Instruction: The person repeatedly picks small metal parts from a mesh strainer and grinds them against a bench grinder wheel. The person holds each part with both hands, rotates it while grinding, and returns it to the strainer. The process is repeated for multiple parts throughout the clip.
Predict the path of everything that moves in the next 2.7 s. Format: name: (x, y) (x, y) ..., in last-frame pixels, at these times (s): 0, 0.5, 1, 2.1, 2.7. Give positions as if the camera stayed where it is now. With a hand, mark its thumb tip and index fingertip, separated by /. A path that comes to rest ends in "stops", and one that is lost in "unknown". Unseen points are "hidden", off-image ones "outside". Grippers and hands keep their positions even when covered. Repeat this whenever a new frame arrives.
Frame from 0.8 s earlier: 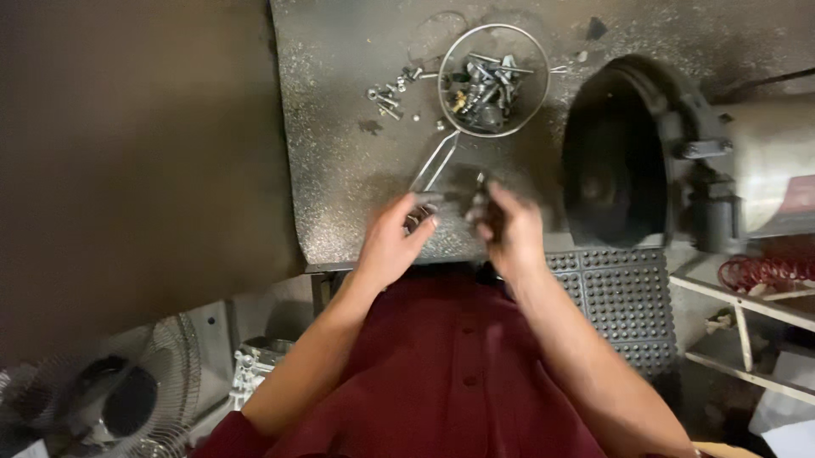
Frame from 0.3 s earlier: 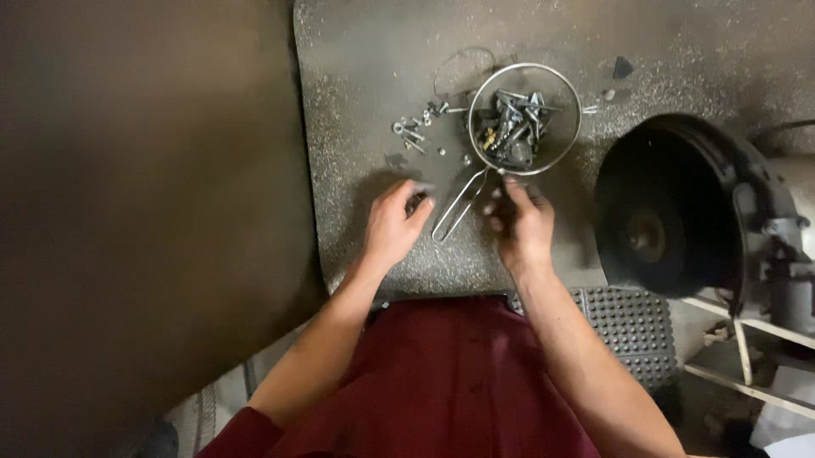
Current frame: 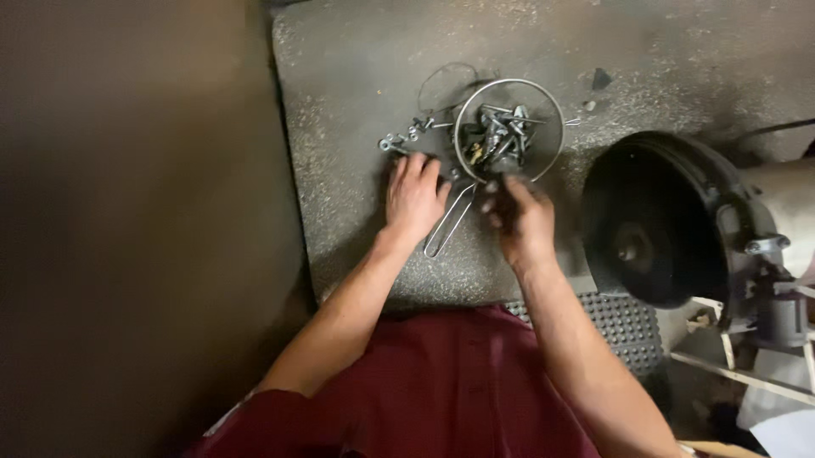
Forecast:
small silver nut: (441, 174) (460, 184) (531, 256) (631, 327) (643, 313)
left hand: (447, 186)/(437, 172) (463, 191)/(457, 186) (532, 266)/(532, 253) (632, 337)/(625, 325) (636, 316)/(633, 314)
right hand: (506, 173)/(504, 177) (490, 204)/(488, 210) (538, 264)/(536, 259) (640, 340)/(633, 337) (662, 321)/(655, 326)

